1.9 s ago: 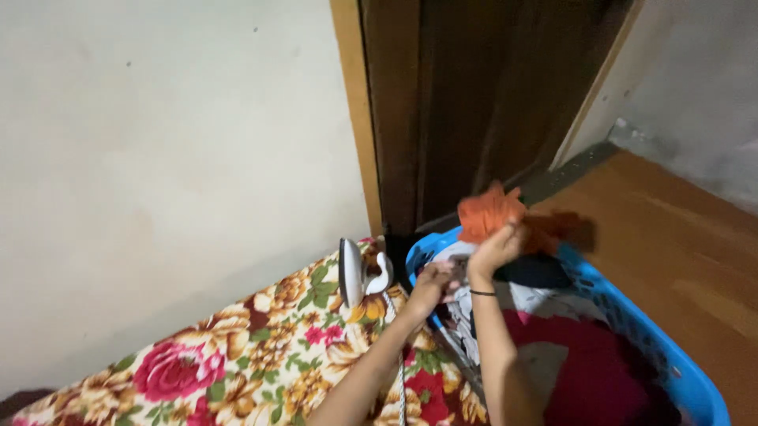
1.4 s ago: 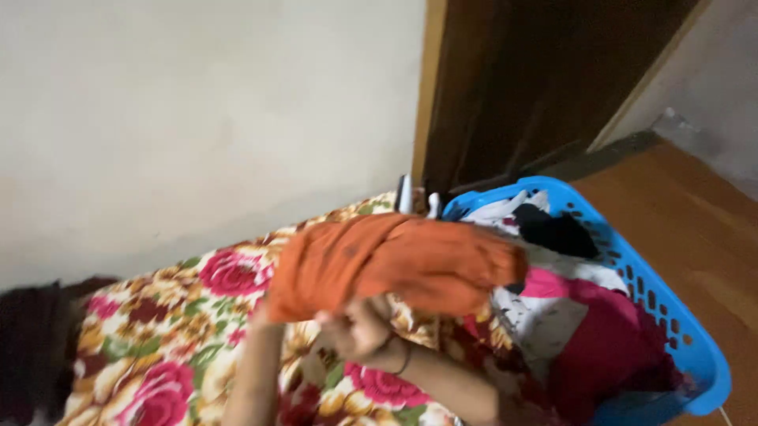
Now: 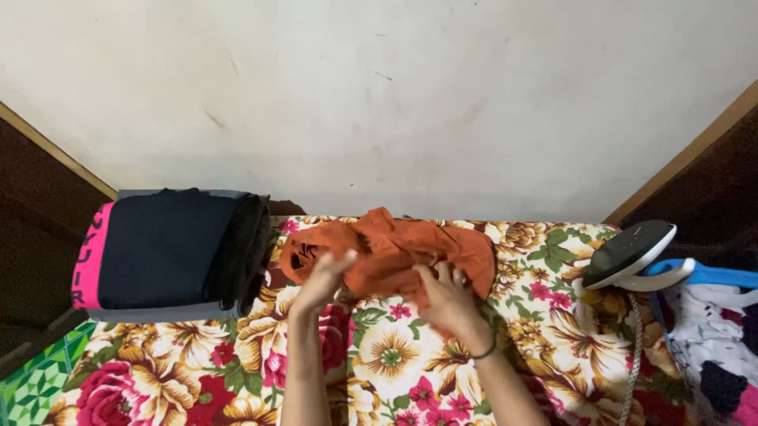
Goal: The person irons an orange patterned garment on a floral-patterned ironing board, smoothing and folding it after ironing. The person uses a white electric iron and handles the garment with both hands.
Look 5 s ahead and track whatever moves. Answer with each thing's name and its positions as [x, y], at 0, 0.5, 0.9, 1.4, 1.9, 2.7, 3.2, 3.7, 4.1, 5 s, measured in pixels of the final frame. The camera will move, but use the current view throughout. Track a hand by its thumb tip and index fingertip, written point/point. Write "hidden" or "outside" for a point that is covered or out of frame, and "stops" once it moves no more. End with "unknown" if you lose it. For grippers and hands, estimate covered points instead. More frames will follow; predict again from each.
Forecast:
orange patterned trousers: [391, 254] [381, 296] [383, 283] [367, 302] [384, 315] [353, 246] [387, 250] [414, 294] [353, 147] [372, 350]
left hand: [357, 252]/[336, 255] [310, 234]/[303, 238] [407, 381]/[396, 309] [458, 295]/[443, 277] [417, 273]/[404, 258] [273, 121]/[273, 116] [190, 148]/[201, 146] [206, 192]/[192, 195] [80, 190]/[96, 177] [299, 338]/[302, 329]
right hand: [418, 316]/[416, 271] [500, 263]/[489, 250] [449, 319]/[451, 285] [465, 274]/[459, 254] [424, 279]/[425, 291] [462, 326]/[472, 307] [614, 303]/[590, 277] [592, 331]/[573, 325] [628, 181]/[623, 176] [419, 276]/[419, 272]

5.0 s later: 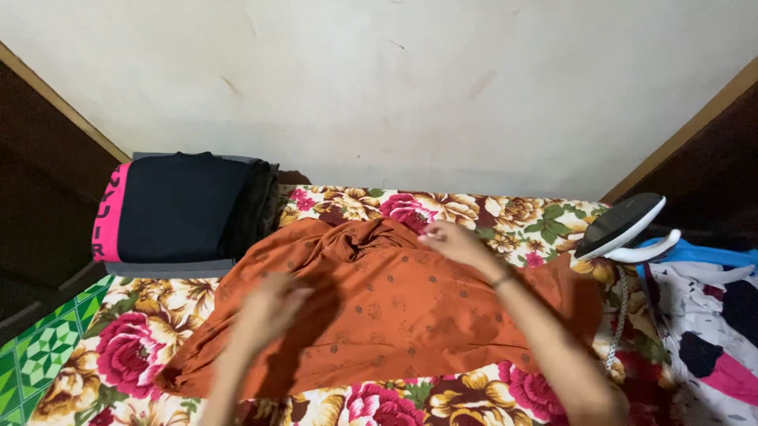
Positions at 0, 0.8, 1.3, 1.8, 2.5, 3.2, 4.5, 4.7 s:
orange patterned trousers: [373, 308] [375, 280] [385, 271] [366, 261] [355, 259] [377, 197] [368, 288] [366, 279]
white electric iron: [625, 230] [625, 230] [625, 230] [625, 230] [625, 230] [625, 230] [678, 246] [710, 288]
left hand: [304, 294]/[307, 287] [368, 277]/[357, 250] [340, 245]/[319, 242] [307, 327]/[320, 305] [230, 324]/[236, 296] [163, 247]/[155, 221] [476, 248]/[466, 230] [508, 234]/[492, 221]
right hand: [419, 241]/[419, 238] [482, 208]/[474, 195] [535, 250]/[539, 235] [527, 273]/[515, 285] [509, 183]/[497, 182] [643, 172]/[628, 163] [634, 220]/[639, 228] [633, 266]/[654, 275]

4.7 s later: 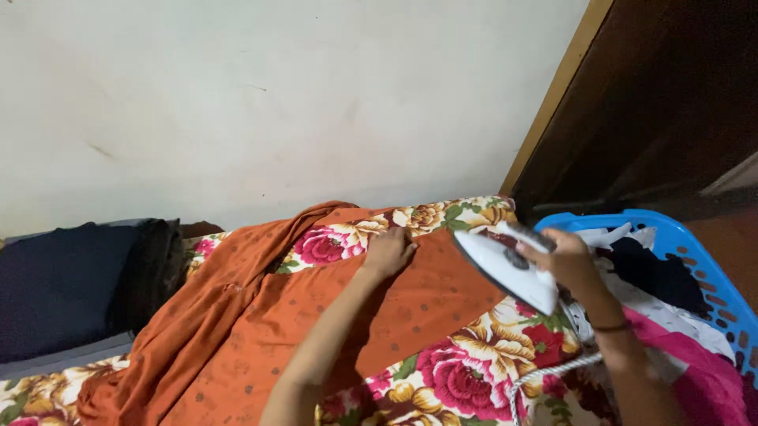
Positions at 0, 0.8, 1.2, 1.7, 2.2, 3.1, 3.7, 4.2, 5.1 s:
orange patterned trousers: [284, 319] [280, 323] [273, 318] [274, 322] [301, 320] [283, 326] stops
white electric iron: [507, 266] [471, 267] [453, 250] [445, 254] [444, 287] [427, 288] [407, 286] [384, 258] [319, 269]
left hand: [417, 245]/[403, 235] [432, 228]/[424, 220] [400, 239]/[392, 236] [397, 238]/[395, 238] [345, 262]/[341, 260] [286, 271]/[282, 271] [276, 267]/[271, 267] [276, 265]/[270, 269] [259, 269]/[247, 280]
right hand: [512, 252]/[530, 257] [468, 258]/[462, 242] [454, 239]/[451, 228] [446, 249]/[443, 232] [449, 275]/[441, 255] [434, 279]/[429, 258] [418, 276]/[412, 257] [387, 243]/[386, 228] [317, 273]/[310, 264]

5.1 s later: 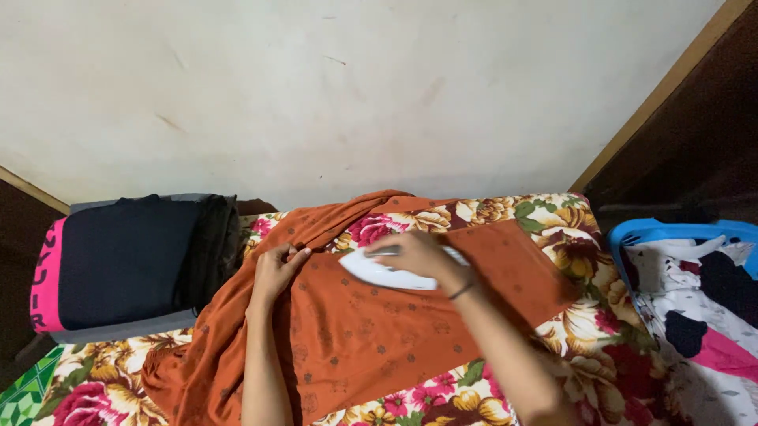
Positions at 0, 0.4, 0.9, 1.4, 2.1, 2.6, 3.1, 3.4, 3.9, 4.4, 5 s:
white electric iron: [388, 266] [396, 265] [521, 255] [343, 278] [526, 271] [465, 279] [449, 279] [537, 279] [392, 325] [516, 290] [526, 276]
left hand: [309, 255]/[297, 264] [302, 250]/[293, 263] [300, 249]/[290, 265] [294, 248]/[283, 264] [289, 244]/[278, 259] [403, 409]/[404, 377] [416, 374]/[410, 370] [409, 385]/[408, 384] [413, 394]/[417, 384] [416, 393]/[416, 384] [415, 388]/[423, 384]
right hand: [375, 266]/[367, 256] [378, 261]/[372, 248] [503, 240]/[502, 222] [318, 274]/[319, 261] [519, 254]/[517, 242] [457, 274]/[446, 265] [434, 272]/[430, 260] [530, 267]/[525, 263] [378, 326]/[372, 311] [513, 270]/[513, 256] [520, 251]/[515, 230]

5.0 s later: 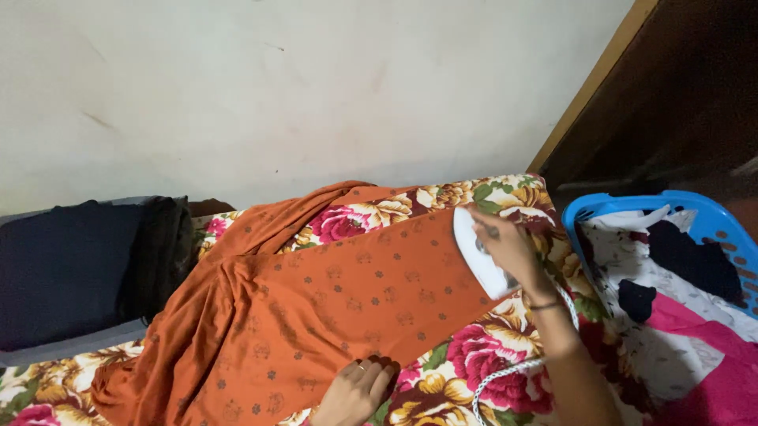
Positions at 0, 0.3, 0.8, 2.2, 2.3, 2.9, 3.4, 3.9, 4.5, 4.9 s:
orange patterned trousers: [278, 317] [275, 312] [281, 308] [278, 311] [276, 313] [285, 309] [284, 309] [285, 308] [300, 312] [294, 323]
white electric iron: [483, 251] [462, 292] [418, 304] [372, 320] [360, 303] [365, 320] [334, 289] [371, 282] [488, 257] [429, 289]
left hand: [382, 373]/[390, 368] [382, 372]/[391, 368] [387, 371]/[387, 371] [385, 381]/[378, 374] [383, 379]/[374, 378] [360, 385]/[359, 380] [352, 398]/[356, 383] [345, 338]/[337, 333] [287, 306]/[268, 286] [167, 323]/[164, 313]
right hand: [475, 227]/[470, 207] [456, 283]/[443, 260] [412, 296]/[395, 274] [364, 315]/[354, 285] [351, 298]/[342, 268] [357, 318]/[348, 289] [317, 281]/[313, 253] [370, 275]/[348, 254] [485, 251]/[476, 222] [426, 289]/[408, 269]

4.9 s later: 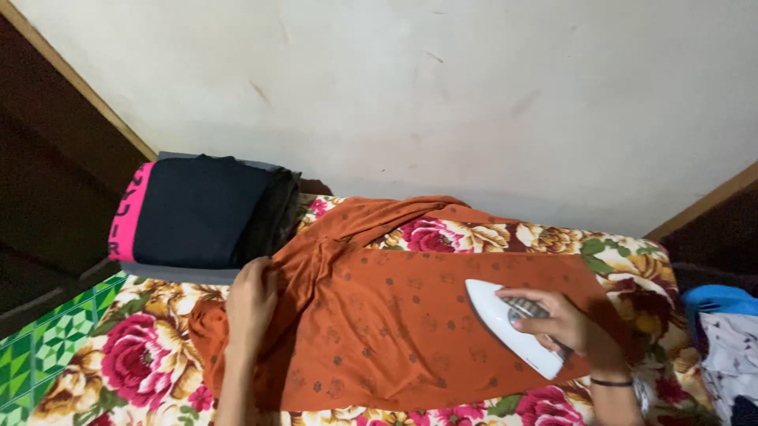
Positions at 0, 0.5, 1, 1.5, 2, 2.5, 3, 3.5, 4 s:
orange patterned trousers: [367, 310] [373, 304] [370, 299] [374, 303] [362, 294] [361, 293] [363, 290] [359, 295] [368, 293]
white electric iron: [516, 327] [456, 308] [426, 295] [407, 277] [540, 337] [391, 354] [335, 359] [510, 354] [298, 357]
left hand: [271, 272]/[270, 262] [327, 260]/[306, 238] [310, 227]/[301, 199] [268, 309]/[240, 314] [155, 314]/[159, 306] [157, 325]/[190, 309] [175, 325]/[165, 317] [167, 335]/[170, 312] [168, 340]/[171, 318]
right hand: [514, 326]/[497, 298] [448, 307]/[431, 278] [419, 293]/[403, 265] [400, 270]/[397, 250] [555, 345]/[541, 323] [387, 374]/[376, 348] [330, 375]/[317, 355] [520, 365]/[504, 338] [283, 368]/[279, 348]

